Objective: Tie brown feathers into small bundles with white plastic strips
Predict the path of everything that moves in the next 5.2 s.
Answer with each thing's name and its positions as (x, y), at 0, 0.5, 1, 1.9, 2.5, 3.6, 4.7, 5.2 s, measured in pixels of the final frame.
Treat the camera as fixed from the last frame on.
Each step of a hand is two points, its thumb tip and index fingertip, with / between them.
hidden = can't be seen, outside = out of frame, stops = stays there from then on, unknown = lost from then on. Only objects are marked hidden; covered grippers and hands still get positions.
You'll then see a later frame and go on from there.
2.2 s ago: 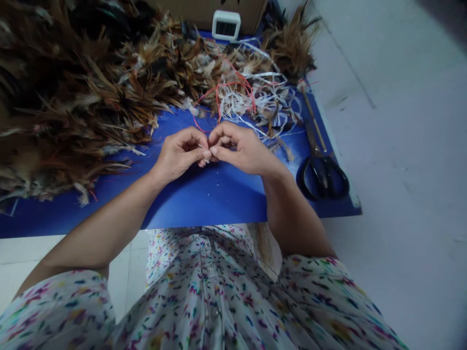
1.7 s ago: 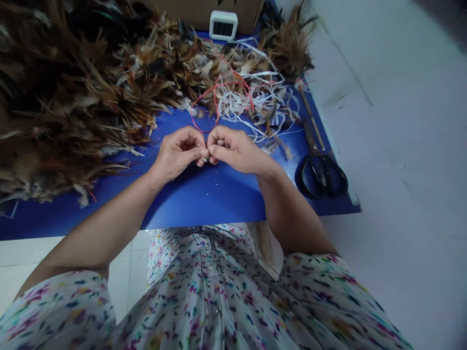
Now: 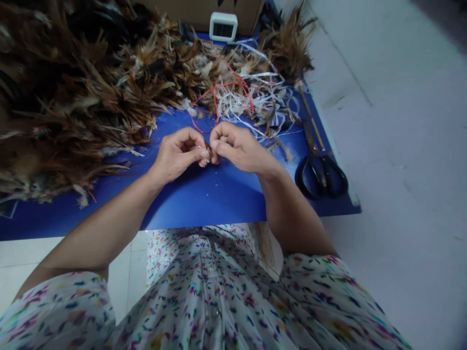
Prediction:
left hand: (214, 155)/(202, 150) (213, 158)/(199, 147) (209, 152)/(197, 134) (209, 144)/(192, 137) (213, 149)/(200, 140) (211, 150)/(196, 145) (212, 145)/(197, 143) (210, 145)/(196, 145)
right hand: (208, 144)/(213, 146) (205, 157)/(211, 151) (197, 152)/(206, 143) (200, 134)/(208, 137) (204, 141)/(204, 143) (200, 142)/(206, 137) (200, 140)/(209, 144) (204, 146)/(205, 152)

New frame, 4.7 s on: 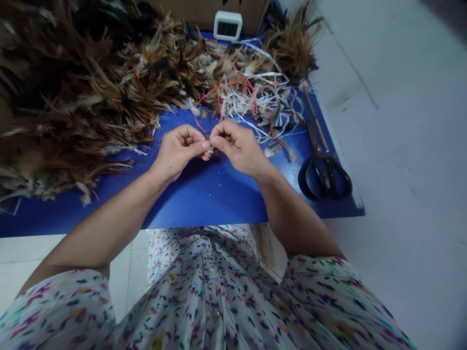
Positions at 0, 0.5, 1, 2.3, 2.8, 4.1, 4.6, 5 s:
left hand: (217, 144)/(201, 142) (214, 144)/(199, 144) (213, 144)/(196, 141) (212, 144)/(193, 135) (214, 143)/(192, 134) (217, 143)/(192, 132) (214, 143)/(199, 134) (214, 141)/(207, 143)

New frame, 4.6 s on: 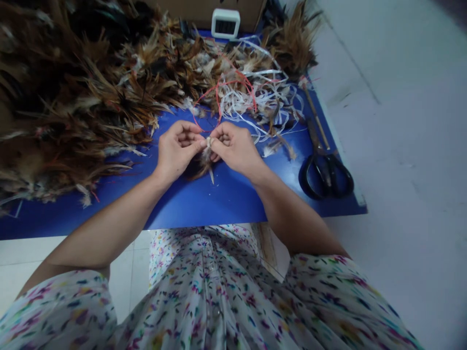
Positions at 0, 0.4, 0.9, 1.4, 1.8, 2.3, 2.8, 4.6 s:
small brown feather bundle tied with white strip: (205, 159) (208, 159) (212, 160) (217, 159) (220, 154) (221, 150) (220, 155) outside
left hand: (213, 142)/(198, 134) (213, 141)/(206, 142) (210, 142)/(205, 144) (212, 141)/(206, 143) (211, 139)/(205, 142) (212, 138)/(202, 142) (209, 147)/(212, 142) outside
right hand: (204, 140)/(210, 142) (208, 140)/(209, 143) (207, 141)/(208, 143) (212, 139)/(213, 141) (218, 135)/(218, 135) (219, 131)/(219, 134) (214, 140)/(214, 141) (208, 148)/(212, 147)

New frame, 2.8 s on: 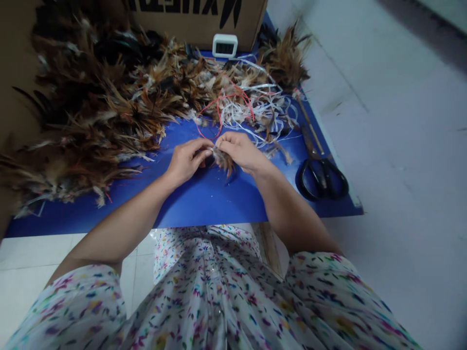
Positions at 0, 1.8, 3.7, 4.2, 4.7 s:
small brown feather bundle tied with white strip: (222, 159) outside hidden hidden hidden
dark brown feather bundle: hidden hidden hidden (83, 66) (44, 68)
left hand: (212, 152)/(214, 148) (26, 149)/(10, 138) (121, 122)/(121, 114) (103, 64)/(97, 78) (59, 47)/(56, 67)
right hand: (216, 146)/(216, 147) (211, 153)/(214, 153) (209, 157)/(209, 158) stops

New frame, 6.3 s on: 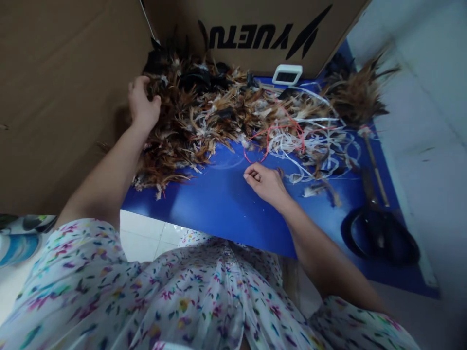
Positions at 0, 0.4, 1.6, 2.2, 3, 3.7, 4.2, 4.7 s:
right hand: (246, 176)/(245, 177) (235, 177)/(233, 178) (213, 120)/(205, 117) (211, 142)/(208, 140) (241, 143)/(244, 133) (230, 148)/(237, 145) (234, 135)/(240, 141) (245, 145)/(253, 142)

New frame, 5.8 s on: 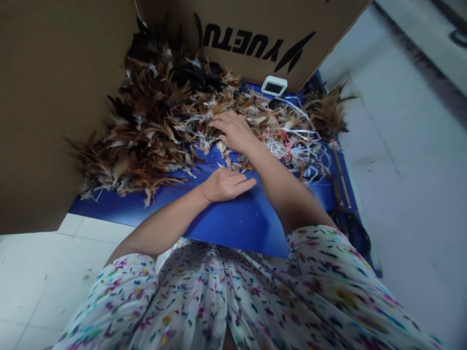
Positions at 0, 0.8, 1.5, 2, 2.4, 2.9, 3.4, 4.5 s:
bunch of loose light brown feathers: hidden hidden (222, 117) (208, 119) (218, 125) (224, 129) (218, 126) (230, 132)
left hand: (248, 183)/(250, 184) (222, 144)/(218, 140) (215, 137)/(216, 142) (209, 131)/(208, 135) (221, 136)/(215, 142) (227, 143)/(220, 148) (221, 143)/(217, 146) (232, 147)/(225, 150)
right hand: (219, 134)/(209, 127) (247, 141)/(237, 136) (249, 135)/(243, 130) (233, 137)/(229, 140) (237, 129)/(236, 134) (230, 141)/(231, 130) (241, 131)/(242, 132) (227, 141)/(229, 137)

